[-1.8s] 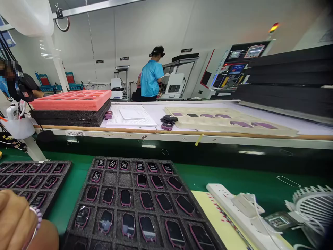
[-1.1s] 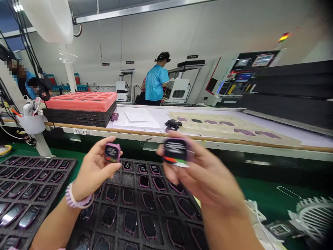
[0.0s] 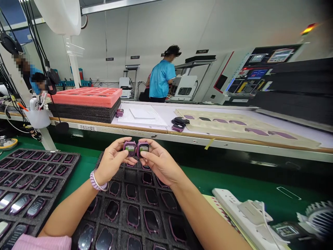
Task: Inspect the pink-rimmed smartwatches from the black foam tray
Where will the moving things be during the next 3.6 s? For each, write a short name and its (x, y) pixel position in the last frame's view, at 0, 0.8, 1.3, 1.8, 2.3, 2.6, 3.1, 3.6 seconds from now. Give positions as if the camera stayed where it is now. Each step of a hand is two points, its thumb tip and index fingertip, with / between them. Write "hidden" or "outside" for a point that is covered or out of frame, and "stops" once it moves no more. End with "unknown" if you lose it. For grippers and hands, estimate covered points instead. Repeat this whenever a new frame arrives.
pink-rimmed smartwatch: (130, 148) (127, 142) (137, 106) stops
pink-rimmed smartwatch: (143, 149) (144, 143) (149, 106) (151, 108) stops
left hand: (131, 150)/(131, 139) (129, 148)/(130, 132) (140, 111)/(139, 99) (139, 113)/(138, 100) (139, 113)/(138, 101) (140, 113)/(138, 102) (141, 111)/(138, 103) (139, 110)/(139, 104)
right hand: (140, 151)/(139, 142) (149, 134)/(141, 133) (152, 97)/(149, 99) (150, 112)/(150, 101) (151, 114)/(150, 101) (149, 114)/(150, 102) (150, 112)/(149, 103) (149, 110)/(149, 103)

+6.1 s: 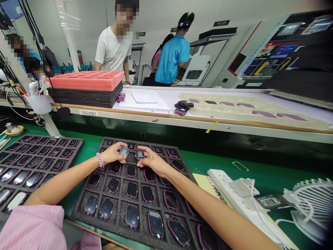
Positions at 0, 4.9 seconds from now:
pink-rimmed smartwatch: (140, 153) (130, 152)

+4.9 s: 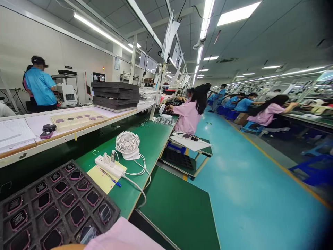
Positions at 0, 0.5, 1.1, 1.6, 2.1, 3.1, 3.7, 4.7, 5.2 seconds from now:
pink-rimmed smartwatch: (44, 201) (44, 201) (44, 201) (37, 198) (28, 196) (17, 215) stops
pink-rimmed smartwatch: (61, 187) (61, 187) (61, 187) (56, 186) (50, 185) (44, 200) (44, 200) (42, 203) (42, 203)

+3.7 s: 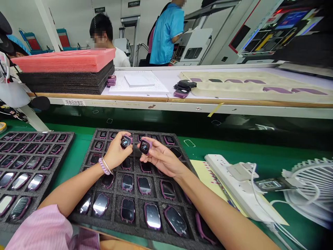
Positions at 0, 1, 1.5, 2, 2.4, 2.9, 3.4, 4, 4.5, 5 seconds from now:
pink-rimmed smartwatch: (126, 142) (126, 142) (126, 142) (126, 143) (126, 144) (125, 141) (127, 140) (132, 144) stops
left hand: (130, 145)/(130, 135) (130, 146)/(131, 137) (130, 147)/(131, 137) (130, 147)/(131, 137) (131, 147)/(131, 137) (131, 144)/(130, 136) (122, 136)/(126, 133) (133, 148)/(134, 138) stops

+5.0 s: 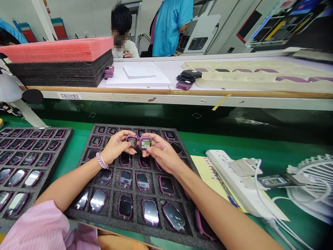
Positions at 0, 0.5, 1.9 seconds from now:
right hand: (145, 148)/(142, 137) (147, 141)/(143, 137) (145, 149)/(141, 136)

